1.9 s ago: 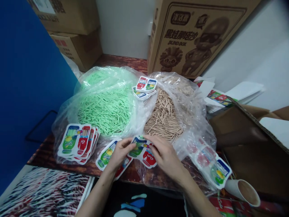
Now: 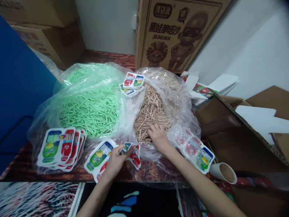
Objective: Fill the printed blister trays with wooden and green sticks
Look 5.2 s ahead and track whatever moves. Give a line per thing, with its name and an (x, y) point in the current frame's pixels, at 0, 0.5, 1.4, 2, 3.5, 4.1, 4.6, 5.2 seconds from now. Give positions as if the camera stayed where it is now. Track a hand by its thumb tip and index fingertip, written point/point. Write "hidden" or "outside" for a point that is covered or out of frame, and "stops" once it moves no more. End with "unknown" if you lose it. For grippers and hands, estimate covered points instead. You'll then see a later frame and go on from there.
printed twin-can pouch: (131, 153) (128, 155) (126, 151) (119, 150) (120, 150) (105, 160) (57, 147) (59, 151)
small bunch of wooden sticks: hidden (151, 128) (149, 155) (142, 157) (125, 143) hidden hidden hidden
left hand: (134, 149)/(132, 153) (131, 150)/(129, 152) (127, 148)/(126, 146) (121, 147)/(121, 145) (120, 146)/(122, 148) (107, 151)/(110, 150) (50, 146)/(44, 141) (54, 152)/(49, 146)
right hand: (150, 133)/(149, 134) (150, 127)/(149, 131) (144, 153)/(141, 155) (139, 156)/(134, 158) (130, 141)/(126, 134) (114, 149)/(113, 155) (72, 153)/(79, 145) (56, 158)/(67, 143)

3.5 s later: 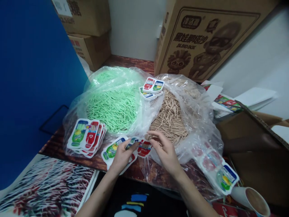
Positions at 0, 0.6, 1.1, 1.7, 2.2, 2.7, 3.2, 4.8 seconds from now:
printed twin-can pouch: (139, 146) (126, 153) (85, 134) (85, 138) hidden hidden hidden hidden
stack of filled printed pouches: (87, 137) (87, 137) (87, 138) (85, 141) (74, 149) (76, 147) (42, 160) (48, 213)
left hand: (139, 143)/(140, 145) (128, 145)/(129, 145) (80, 132)/(76, 127) (82, 137)/(78, 132) (78, 162)/(64, 142) (81, 160)/(73, 141) (52, 176)/(46, 144) outside/(53, 215)
right hand: (151, 140)/(147, 133) (136, 144)/(134, 149) (96, 142)/(101, 136) (83, 143)/(92, 132) (83, 158)/(85, 141) (87, 156)/(86, 142) (66, 167)/(63, 154) unknown

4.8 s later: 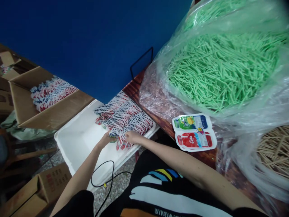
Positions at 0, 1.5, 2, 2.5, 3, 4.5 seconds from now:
stack of filled printed pouches: (120, 134) (130, 138) (131, 137) (131, 137) (131, 137) hidden
left hand: (118, 139)/(118, 134) (124, 148)/(121, 142) (101, 116)/(108, 115) unknown

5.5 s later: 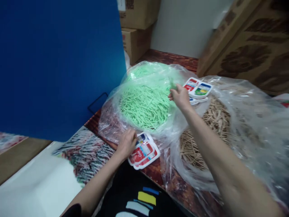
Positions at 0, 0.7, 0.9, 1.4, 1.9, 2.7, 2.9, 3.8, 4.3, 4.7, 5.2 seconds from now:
printed twin-can pouch: (142, 148) (138, 144) (136, 142) (133, 142) (140, 143) (145, 152) (152, 159) (166, 159) (161, 150) (149, 143) (162, 147)
small bunch of green sticks: (173, 86) (168, 129) (170, 142) (167, 148) (167, 150) (171, 149) (174, 149) (181, 135) (156, 141) hidden hidden
left hand: (136, 139)/(136, 139) (133, 134)/(134, 136) (130, 132)/(130, 133) (130, 132)/(129, 131) (137, 133)/(135, 133) (142, 138)/(143, 138) (149, 144)/(150, 145) (160, 142)/(162, 144) (157, 153)/(157, 145) (149, 149)/(150, 147) (160, 150)/(159, 152)
right hand: (170, 92)/(171, 93) (164, 129)/(162, 129) (166, 141)/(162, 143) (163, 147)/(160, 144) (163, 149)/(159, 149) (166, 147)/(161, 147) (168, 146)/(163, 146) (179, 133)/(175, 133) (169, 143)/(164, 140) (154, 125)/(151, 125) (177, 126)/(179, 115)

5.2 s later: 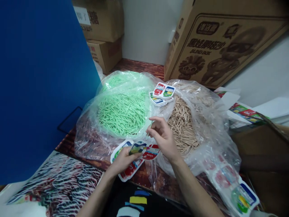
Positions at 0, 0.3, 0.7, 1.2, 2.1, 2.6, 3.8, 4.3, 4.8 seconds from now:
printed twin-can pouch: (144, 149) (147, 153) (151, 156) (146, 157) (142, 160) (167, 172) (118, 162) (122, 159) (125, 159)
printed twin-can pouch: (126, 160) (126, 160) (126, 160) (126, 160) (126, 160) (132, 161) outside hidden hidden
left hand: (142, 154)/(141, 156) (146, 156)/(142, 161) (149, 159)/(144, 163) (142, 157)/(143, 160) (134, 159)/(136, 156) (122, 155)/(119, 152) outside outside (72, 192)/(67, 184)
right hand: (149, 129)/(149, 120) (153, 137)/(155, 129) (152, 144)/(152, 143) (148, 142)/(144, 144) (143, 155)/(141, 157) (165, 156)/(162, 158) (122, 184)/(116, 180) (125, 168)/(122, 170) (132, 152)/(136, 148)

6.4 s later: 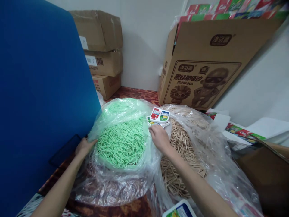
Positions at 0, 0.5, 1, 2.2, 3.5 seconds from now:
right hand: (151, 132)/(149, 132) (141, 125)/(139, 122) (149, 157)/(148, 146) (145, 137)/(146, 124) (145, 178)/(143, 179)

